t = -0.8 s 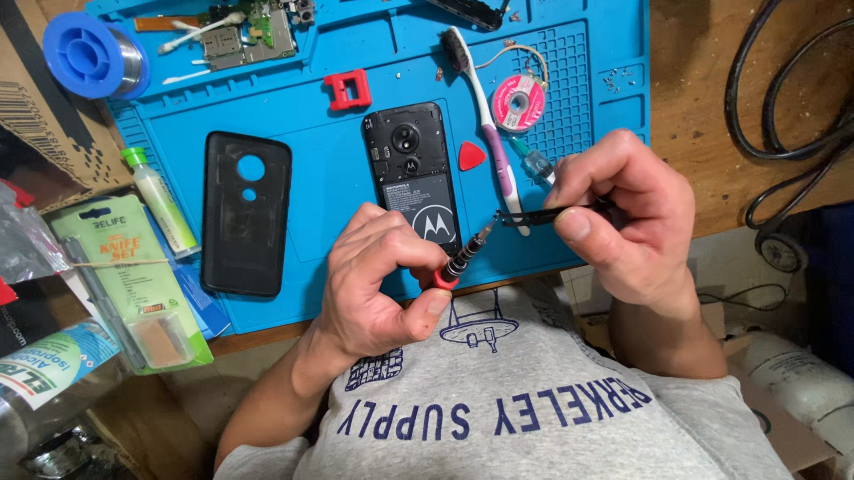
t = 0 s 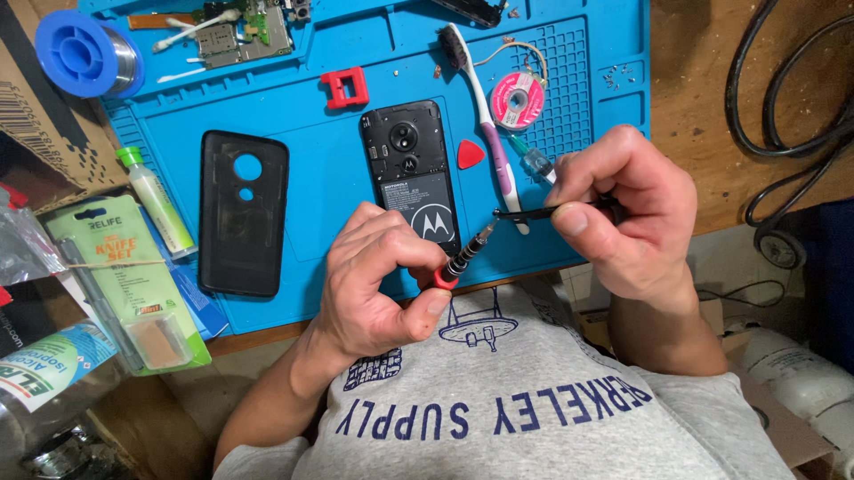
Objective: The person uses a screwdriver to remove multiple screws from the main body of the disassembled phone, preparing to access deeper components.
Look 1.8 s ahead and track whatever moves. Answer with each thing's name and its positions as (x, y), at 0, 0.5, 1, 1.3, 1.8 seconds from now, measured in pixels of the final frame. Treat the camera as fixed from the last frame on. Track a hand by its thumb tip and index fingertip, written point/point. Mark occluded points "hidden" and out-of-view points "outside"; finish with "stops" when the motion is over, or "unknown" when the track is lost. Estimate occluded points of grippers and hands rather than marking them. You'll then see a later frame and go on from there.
red and black precision screwdriver: (454, 267) (438, 296) (409, 321) (414, 322) (420, 321)
black tweezers: (547, 212) (465, 134) (408, 75) (410, 77) (428, 65)
tiny phone screw: (495, 213) (405, 130) hidden hidden hidden
left hand: (451, 298)/(437, 276) (434, 313)/(432, 295) (396, 331)/(405, 314) (403, 333)/(408, 313) (412, 326)/(412, 313)
right hand: (566, 215)/(570, 201) (472, 134)/(492, 134) (391, 86)/(405, 80) (394, 85)/(404, 73) (437, 71)/(456, 67)

